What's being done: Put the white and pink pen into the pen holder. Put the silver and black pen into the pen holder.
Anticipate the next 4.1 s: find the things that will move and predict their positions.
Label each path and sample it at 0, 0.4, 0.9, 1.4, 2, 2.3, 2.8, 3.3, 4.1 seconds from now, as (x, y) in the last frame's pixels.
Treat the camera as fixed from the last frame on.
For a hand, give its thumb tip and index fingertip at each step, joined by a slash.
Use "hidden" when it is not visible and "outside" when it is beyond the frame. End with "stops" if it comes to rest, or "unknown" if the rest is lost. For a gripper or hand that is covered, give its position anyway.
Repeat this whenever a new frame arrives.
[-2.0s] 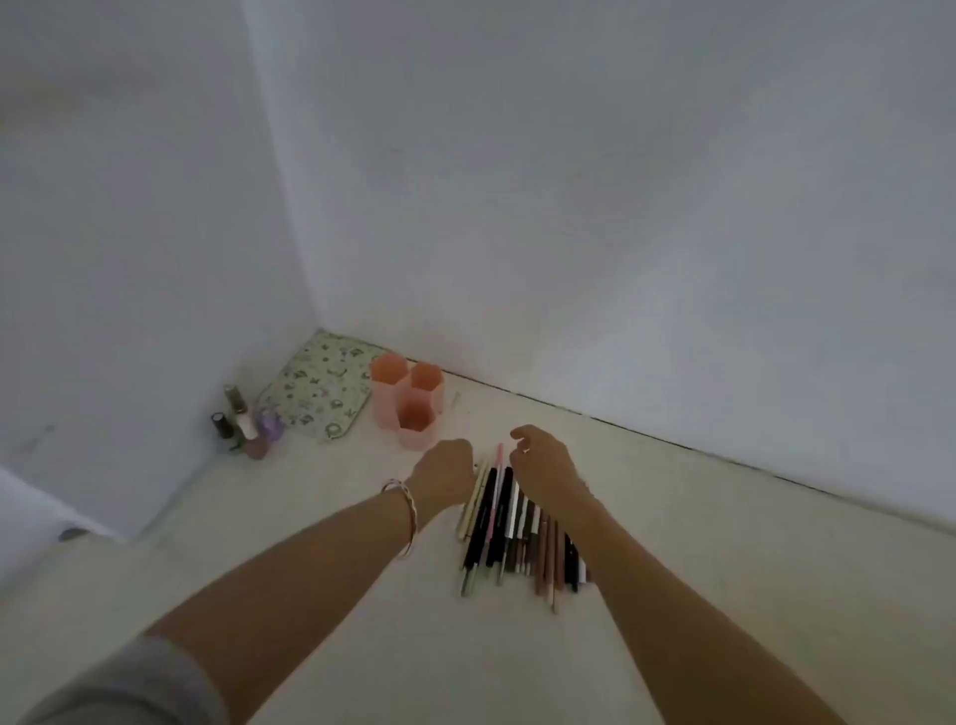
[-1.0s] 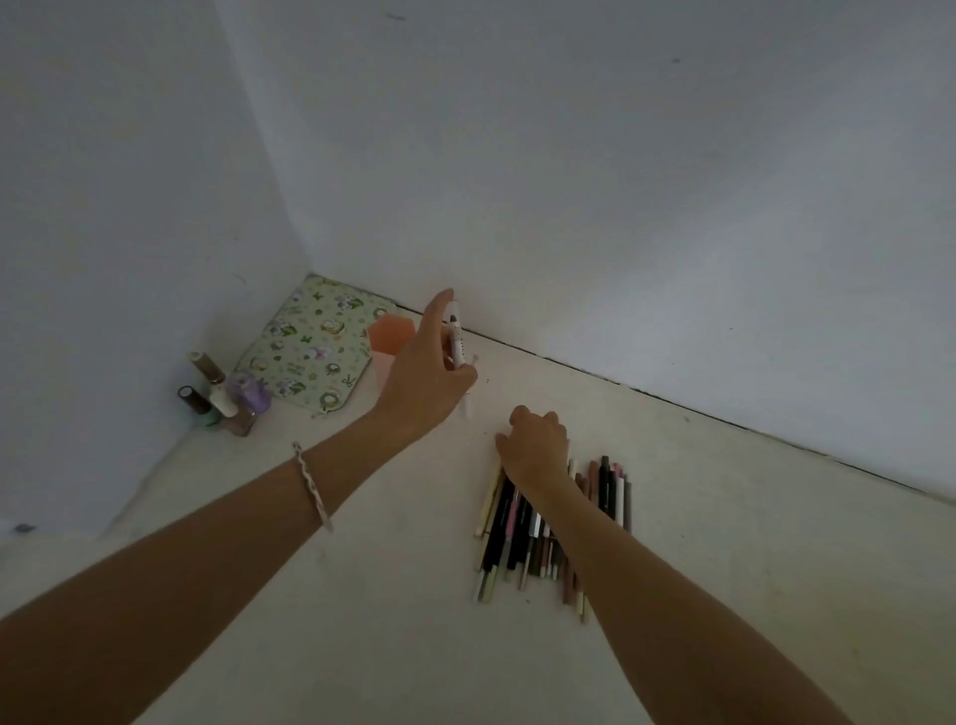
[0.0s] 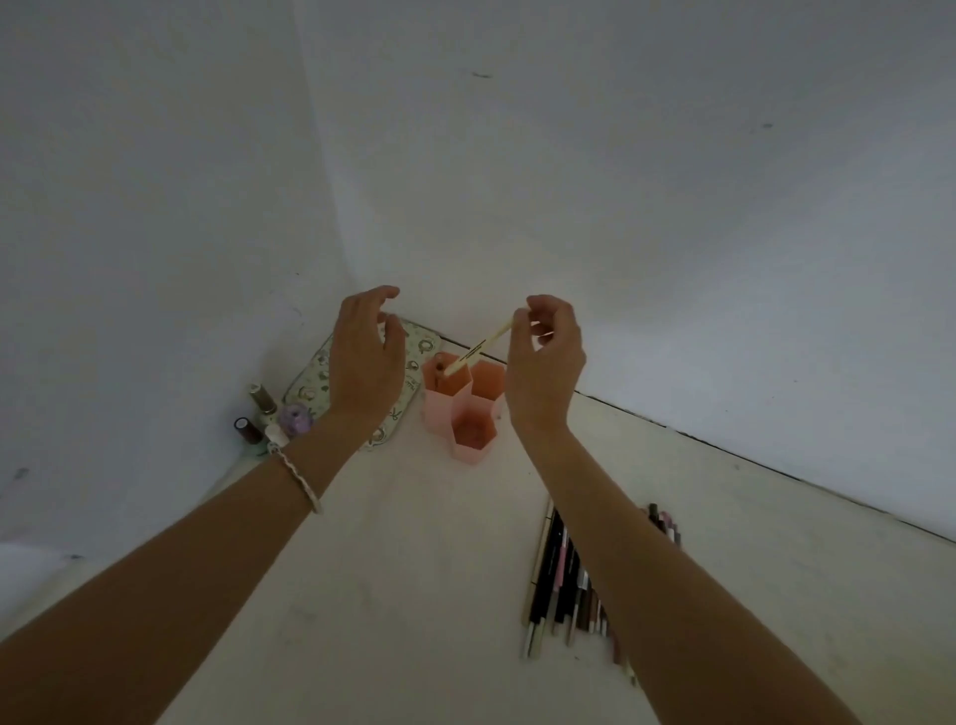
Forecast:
gold pen with clear cap: (481, 347) (430, 376) (430, 376) (430, 376) (430, 376) (430, 376) (430, 376) (430, 376) hidden
slim gold pen: (536, 561) (536, 561) (537, 497) (538, 437) (424, 339) (461, 366) stops
pink and silver pen: (562, 556) (562, 556) (562, 556) (566, 554) (560, 354) (502, 343) hidden hidden hidden
silver pen with dark gray barrel: hidden hidden hidden (491, 547) (491, 547) (491, 547) (491, 547) (489, 498) (483, 391)
shiny silver pen: (589, 549) (589, 549) (589, 549) (589, 549) (589, 549) (589, 549) (589, 549) (589, 549) (584, 470)
left hand: (387, 315)/(395, 289) (511, 379)/(521, 375) (544, 505)/(539, 487) (540, 393)/(535, 378) (418, 315)/(411, 279) (390, 301)/(400, 284) (518, 425)/(520, 432) (510, 500)/(519, 466) (479, 356)/(468, 309)
right hand: (525, 314)/(526, 302) (564, 361)/(559, 329) (643, 439)/(628, 416) (585, 464)/(586, 460) (613, 289)/(627, 286) (540, 296)/(552, 294) (569, 361)/(558, 334) (617, 445)/(603, 435) (615, 426)/(606, 427)

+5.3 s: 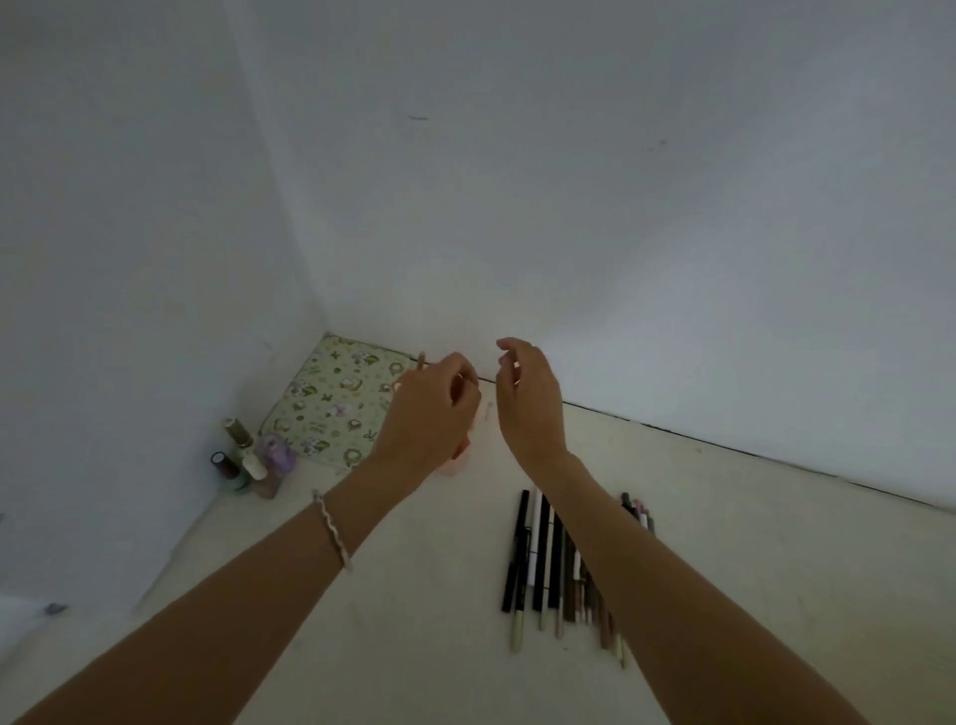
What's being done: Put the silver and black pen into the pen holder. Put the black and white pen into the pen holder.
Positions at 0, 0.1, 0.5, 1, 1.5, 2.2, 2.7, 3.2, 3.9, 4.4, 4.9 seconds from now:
solid black pen: (515, 550) (515, 550) (511, 579) (499, 444) (386, 335) (409, 397) (409, 397) (409, 397) hidden hidden hidden
pale white pen: (533, 538) (533, 538) (533, 538) (533, 538) (556, 405) (430, 353) hidden hidden hidden hidden hidden
black pen with cream cap: (521, 590) (521, 590) (521, 590) (521, 590) (521, 590) (521, 590) (521, 590) (534, 609) (484, 421) (410, 360) hidden
black pen with clear cap: (541, 559) (541, 559) (541, 559) (541, 559) (541, 559) (541, 559) (541, 559) (541, 559) (538, 549) (505, 362) (416, 386)
left hand: (465, 377)/(474, 387) (509, 435)/(509, 443) (515, 508)/(515, 500) (509, 407)/(501, 400) (367, 306)/(350, 271) (347, 327)/(360, 311) (516, 467)/(518, 461) (531, 539)/(524, 525) (461, 380)/(455, 363) (411, 356)/(418, 344) (383, 342)/(394, 309)
right hand: (510, 360)/(498, 343) (543, 366)/(531, 351) (582, 421)/(575, 404) (535, 474)/(549, 457) (570, 373)/(567, 369) (468, 326)/(466, 316) (547, 382)/(532, 368) (609, 447)/(591, 432) (528, 473)/(537, 488) (547, 314)/(555, 309) (443, 378)/(437, 366)

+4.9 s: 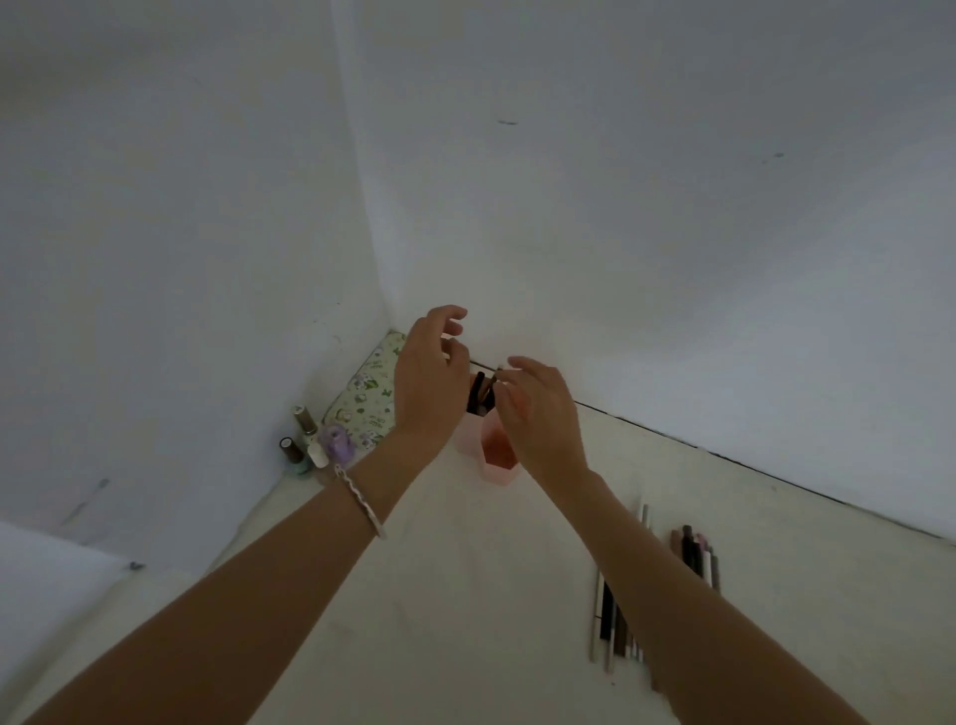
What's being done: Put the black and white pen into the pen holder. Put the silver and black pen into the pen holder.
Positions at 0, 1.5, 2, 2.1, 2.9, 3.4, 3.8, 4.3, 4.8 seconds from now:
slim beige pen: (595, 613) (596, 475) (502, 341) (462, 318) (467, 382) (467, 382) (467, 382) hidden hidden
slim black pen: (606, 610) (612, 580) (594, 520) (601, 489) (504, 372) (487, 390) hidden hidden hidden
gray pen with pale pink ends: hidden (614, 608) (614, 608) (614, 608) (614, 608) (614, 608) (614, 608) (615, 610) (609, 462)
left hand: (451, 345)/(464, 313) (590, 439)/(586, 396) (487, 316)/(465, 268) (446, 297)/(419, 253) (406, 312)/(413, 288) (583, 432)/(590, 423) (623, 545)/(605, 540) (628, 540)/(608, 551) (594, 411)/(586, 410)
right hand: (506, 386)/(501, 373) (634, 504)/(632, 499) (620, 463)/(619, 471) (626, 427)/(624, 432) (536, 340)/(535, 336) (622, 395)/(622, 377) (728, 473)/(725, 448) (715, 485)/(706, 465) (651, 507)/(649, 506)

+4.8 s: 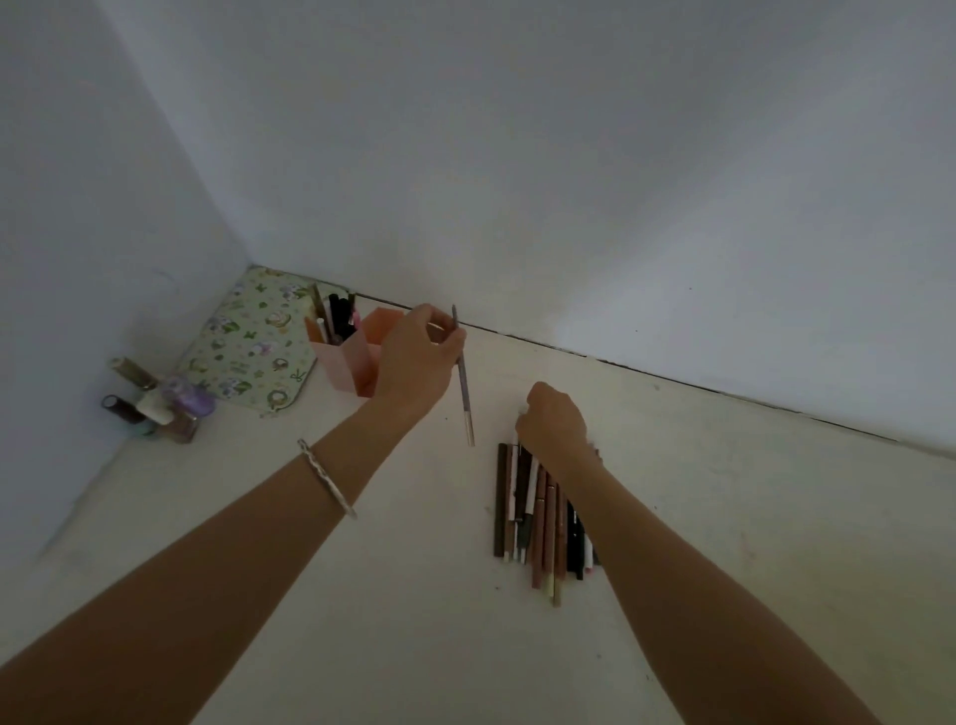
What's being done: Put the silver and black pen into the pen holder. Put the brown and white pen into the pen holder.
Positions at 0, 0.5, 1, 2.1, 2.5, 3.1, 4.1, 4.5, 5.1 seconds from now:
gray pen with pale pink ends: (463, 377) (288, 237) hidden hidden hidden hidden hidden hidden hidden
brown and white pen: (523, 471) (465, 331) (338, 293) hidden hidden hidden hidden hidden hidden
dark olive pen: (500, 501) (500, 501) (500, 501) (500, 501) (474, 488) (437, 373) hidden hidden hidden
rose pen with silver tip: (511, 501) (511, 501) (511, 501) (511, 501) (511, 501) (487, 499) hidden hidden hidden
slim white pen: hidden (496, 475) (496, 475) (496, 475) (496, 475) (496, 475) (496, 475) (496, 475) (517, 439)
left hand: (459, 327)/(454, 327) (265, 187)/(248, 148) (254, 279)/(250, 240) (476, 432)/(469, 427) (485, 458)/(462, 427) (447, 348)/(440, 306) (270, 291)/(282, 257) (410, 360)/(415, 350) (511, 439)/(504, 420)
right hand: (537, 420)/(533, 418) (523, 278)/(509, 271) (419, 253)/(409, 234) (545, 350)/(523, 318) (576, 390)/(554, 372) (480, 444)/(491, 458) (364, 286)/(357, 274) (478, 327)/(466, 292) (600, 390)/(581, 372)

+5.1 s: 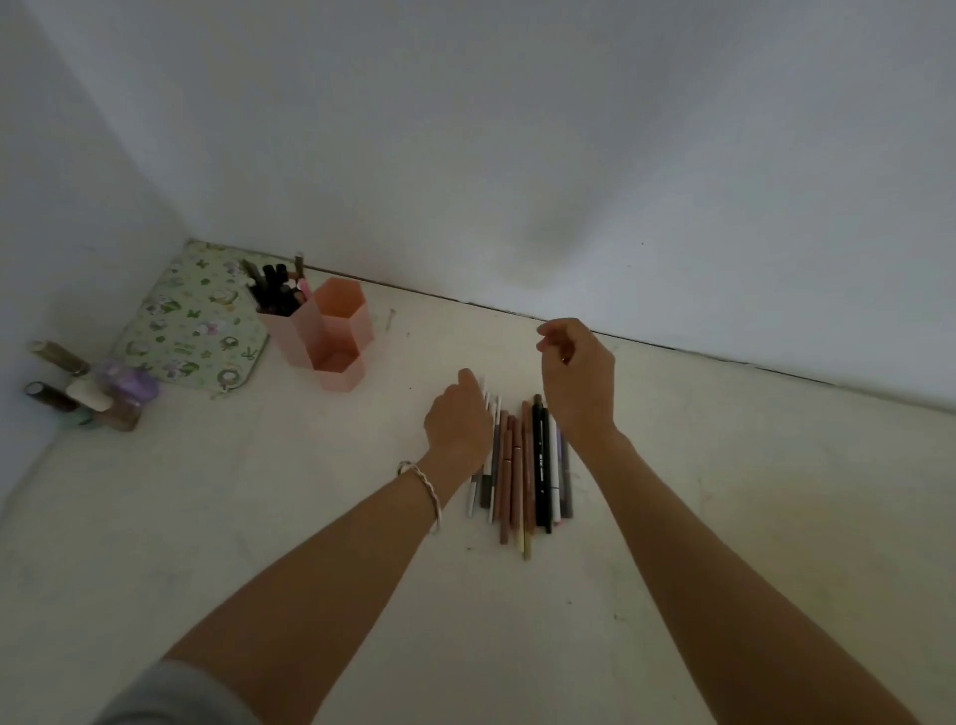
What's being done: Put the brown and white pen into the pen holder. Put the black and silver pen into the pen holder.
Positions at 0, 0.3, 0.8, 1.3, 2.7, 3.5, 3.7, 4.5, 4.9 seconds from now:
slim white pen: (481, 404) (466, 390) (392, 305) (204, 218) hidden hidden hidden hidden hidden
gray and silver pen: (474, 481) (474, 481) (473, 445) (349, 236) hidden hidden hidden hidden hidden
cream pen with dark gray cap: (487, 471) (487, 471) (487, 471) (487, 471) (487, 483) (333, 240) (315, 234) hidden hidden
gray pen with white ends: (496, 457) (496, 457) (496, 457) (496, 457) (496, 457) (448, 383) (430, 291) (376, 277) (354, 272)
left hand: (476, 405)/(468, 387) (469, 374)/(458, 362) (402, 307)/(393, 241) (229, 224)/(212, 168) (497, 421)/(477, 413) (335, 207)/(323, 168) (314, 207)/(309, 184) (394, 261)/(395, 250) (505, 414)/(491, 409)
right hand: (559, 348)/(540, 332) (525, 358)/(512, 351) (476, 380)/(487, 393) (447, 189)/(443, 185) (558, 348)/(533, 346) (466, 326)/(464, 330) (478, 231)/(474, 220) (453, 270)/(438, 230) (562, 325)/(544, 303)

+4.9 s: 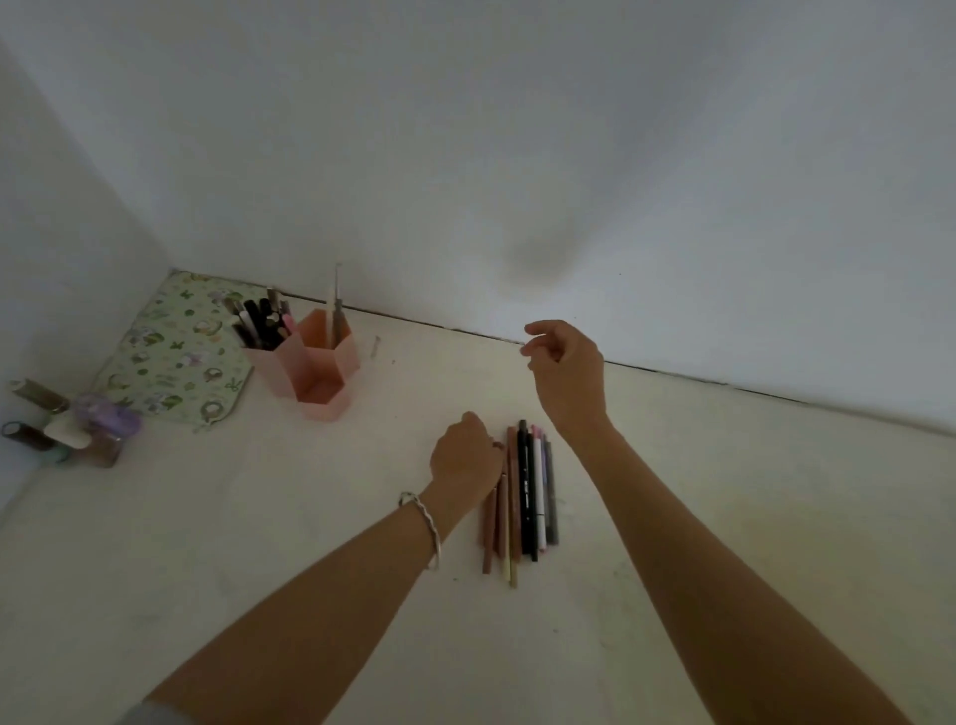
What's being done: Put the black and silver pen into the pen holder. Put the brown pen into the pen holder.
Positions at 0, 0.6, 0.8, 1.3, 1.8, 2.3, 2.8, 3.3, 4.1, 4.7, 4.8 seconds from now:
light brown pen: (494, 486) (451, 412) (438, 385) (342, 268) (322, 310) (322, 310) (322, 310) (322, 310) hidden hidden hidden
brown pen with silver band: (488, 523) (488, 523) (488, 523) (442, 410) (316, 284) hidden hidden hidden hidden hidden hidden
brown pen: hidden (477, 504) (477, 504) (477, 504) (477, 504) (477, 504) (485, 503) (461, 434) (306, 282) hidden hidden
brown pen with silver band: (502, 505) (502, 505) (502, 505) (502, 505) (502, 505) (502, 505) (502, 505) (502, 505) (392, 328) (318, 318) hidden
left hand: (491, 441)/(477, 435) (451, 367)/(444, 365) (439, 342)/(434, 337) (319, 217)/(318, 201) (294, 256)/(298, 232) (376, 305)/(385, 285) (492, 456)/(480, 441) (464, 402)/(462, 363) (315, 251)/(316, 227) (301, 255)/(309, 220) (337, 276)/(343, 251)
right hand: (544, 354)/(526, 333) (525, 423)/(510, 419) (466, 456)/(479, 458) (465, 375)/(476, 355) (388, 288)/(405, 266) (430, 314)/(433, 286) (552, 388)/(536, 367) (511, 419)/(519, 439) (457, 279)/(463, 266) (359, 315)/(352, 301) (396, 317)/(387, 292)

